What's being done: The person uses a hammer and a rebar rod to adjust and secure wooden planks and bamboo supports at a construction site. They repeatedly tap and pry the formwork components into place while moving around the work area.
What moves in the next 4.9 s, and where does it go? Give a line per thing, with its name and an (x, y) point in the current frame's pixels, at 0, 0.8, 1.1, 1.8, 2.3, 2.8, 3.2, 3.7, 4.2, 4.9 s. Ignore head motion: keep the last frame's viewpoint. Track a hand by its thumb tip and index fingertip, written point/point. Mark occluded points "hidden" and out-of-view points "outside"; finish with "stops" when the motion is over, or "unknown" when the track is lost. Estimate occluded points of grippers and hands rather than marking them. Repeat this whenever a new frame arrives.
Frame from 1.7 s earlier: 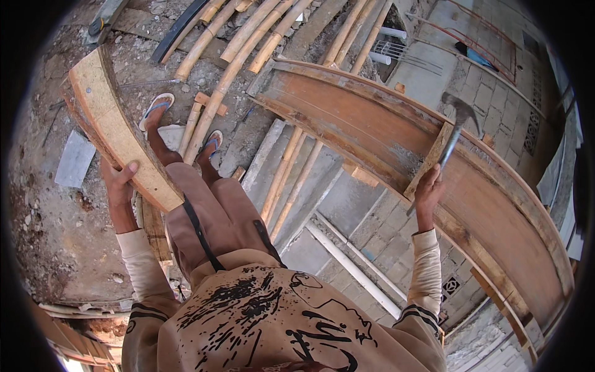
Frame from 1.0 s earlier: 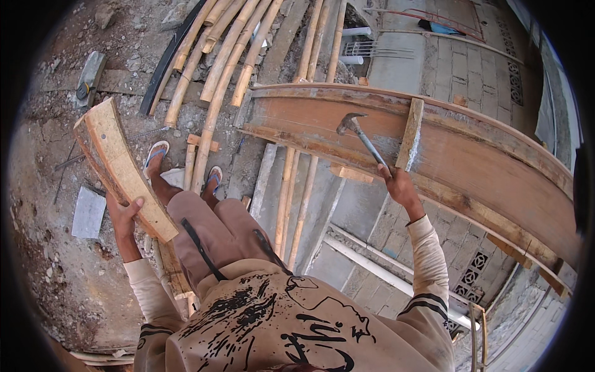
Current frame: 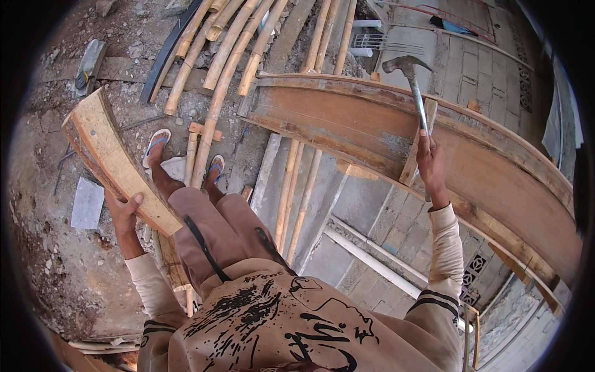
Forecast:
claw hammer with metal handle: (417, 100) (411, 108) (367, 162) (328, 193) (309, 169) (314, 172) (316, 172) (317, 175) (223, 162) (190, 143)
pair of short wooden planks: (116, 163) (114, 166) (114, 166) (181, 142) (273, 176) (307, 177) (327, 164) (324, 161) (156, 156) (123, 160)
left hand: (137, 193)/(122, 170) (135, 195)/(119, 170) (132, 192)/(115, 166) (184, 175)/(173, 140) (252, 204)/(242, 164) (288, 197)/(281, 163) (312, 178)/(309, 153) (312, 177)/(306, 152) (159, 161)/(148, 158) (120, 157)/(123, 159)
right hand: (420, 136)/(416, 153) (415, 139)/(416, 154) (383, 168)/(394, 177) (330, 212)/(327, 218) (309, 183)/(307, 183) (319, 189)/(313, 199) (323, 186)/(316, 195) (319, 187)/(315, 192) (235, 179)/(242, 181) (192, 153)/(198, 159)

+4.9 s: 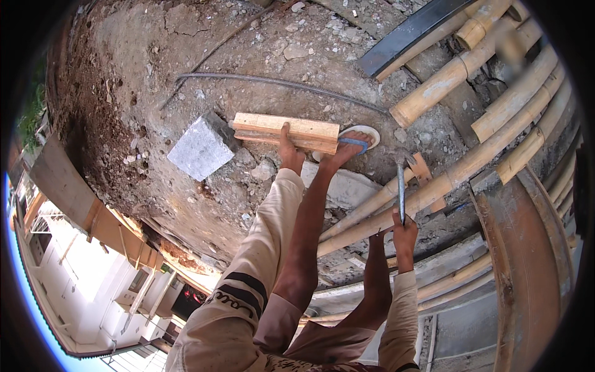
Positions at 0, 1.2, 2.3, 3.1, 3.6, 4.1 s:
claw hammer with metal handle: (402, 189) (400, 184) (387, 224) outside hidden hidden
pair of short wooden planks: (284, 133) (268, 107) (276, 109) stops
hooked rebar pry bar: (284, 83) (284, 83) (284, 83) (44, 215) hidden hidden
left hand: (284, 122)/(288, 124) (271, 114)/(270, 114) (290, 78)/(292, 82) (120, 150)/(143, 169) unknown
right hand: (395, 210)/(395, 220) (396, 212)/(399, 224) (375, 246)/(372, 259) outside unknown

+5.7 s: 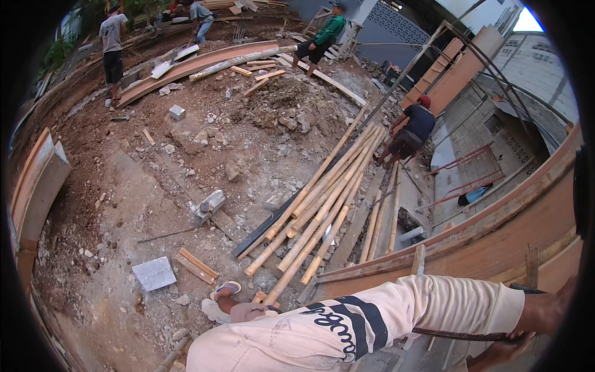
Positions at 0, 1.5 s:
hooked rebar pry bar: (460, 335) outside

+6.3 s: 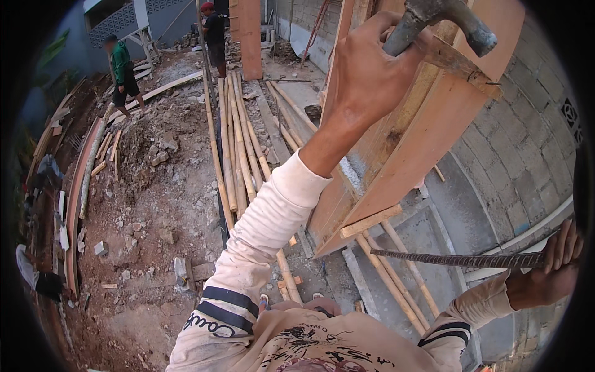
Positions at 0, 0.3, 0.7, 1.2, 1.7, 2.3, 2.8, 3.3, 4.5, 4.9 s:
claw hammer with metal handle: (414, 23) (335, 246) (381, 318) (391, 286) (387, 292) (403, 278) (414, 255) (403, 274) (387, 114) (381, 115)
hooked rebar pry bar: (470, 261) (458, 286) (435, 273) (390, 273) (392, 288) (433, 301) (469, 269) (438, 290) (462, 254) (469, 242)
left hand: (425, 40)/(405, 39) (367, 248)/(382, 259) (399, 312)/(403, 308) (399, 286)/(399, 286) (391, 275)/(393, 281) (397, 250)/(402, 255) (400, 231)/(408, 234) (398, 250)/(404, 256) (421, 140)/(397, 112) (417, 140)/(395, 113)

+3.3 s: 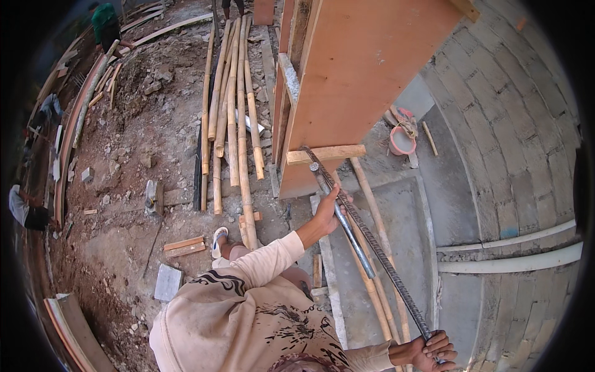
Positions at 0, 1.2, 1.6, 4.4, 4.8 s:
claw hammer with metal handle: (338, 214) (309, 13) (301, 13) (314, 18) (314, 21)
hooked rebar pry bar: (370, 240) (405, 193) (415, 176) (400, 92) (361, 73)
left hand: (336, 183)/(344, 193) (346, 36)/(327, 15) (339, 35)/(323, 15) (342, 40)/(329, 20) (345, 39)/(332, 22)

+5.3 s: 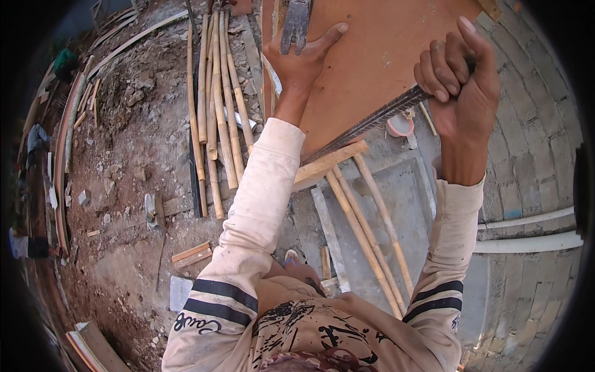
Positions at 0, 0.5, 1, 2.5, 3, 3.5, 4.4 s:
claw hammer with metal handle: (297, 20) (275, 15) (288, 17) (301, 19) (304, 28) (322, 22) (208, 217)
hooked rebar pry bar: (386, 112) (405, 226) (454, 218) hidden hidden (328, 37) (240, 230)
short wooden batten: (330, 161) (338, 169) (340, 170) hidden hidden (337, 170) (339, 169)
left hand: (335, 31)/(322, 24) (330, 27)/(310, 17) (335, 32)/(318, 21) (319, 41)/(325, 29) (326, 34)/(316, 30) (333, 38)/(324, 29) (239, 219)/(230, 219)
right hand: (482, 47)/(476, 93) (494, 270)/(480, 282) unknown

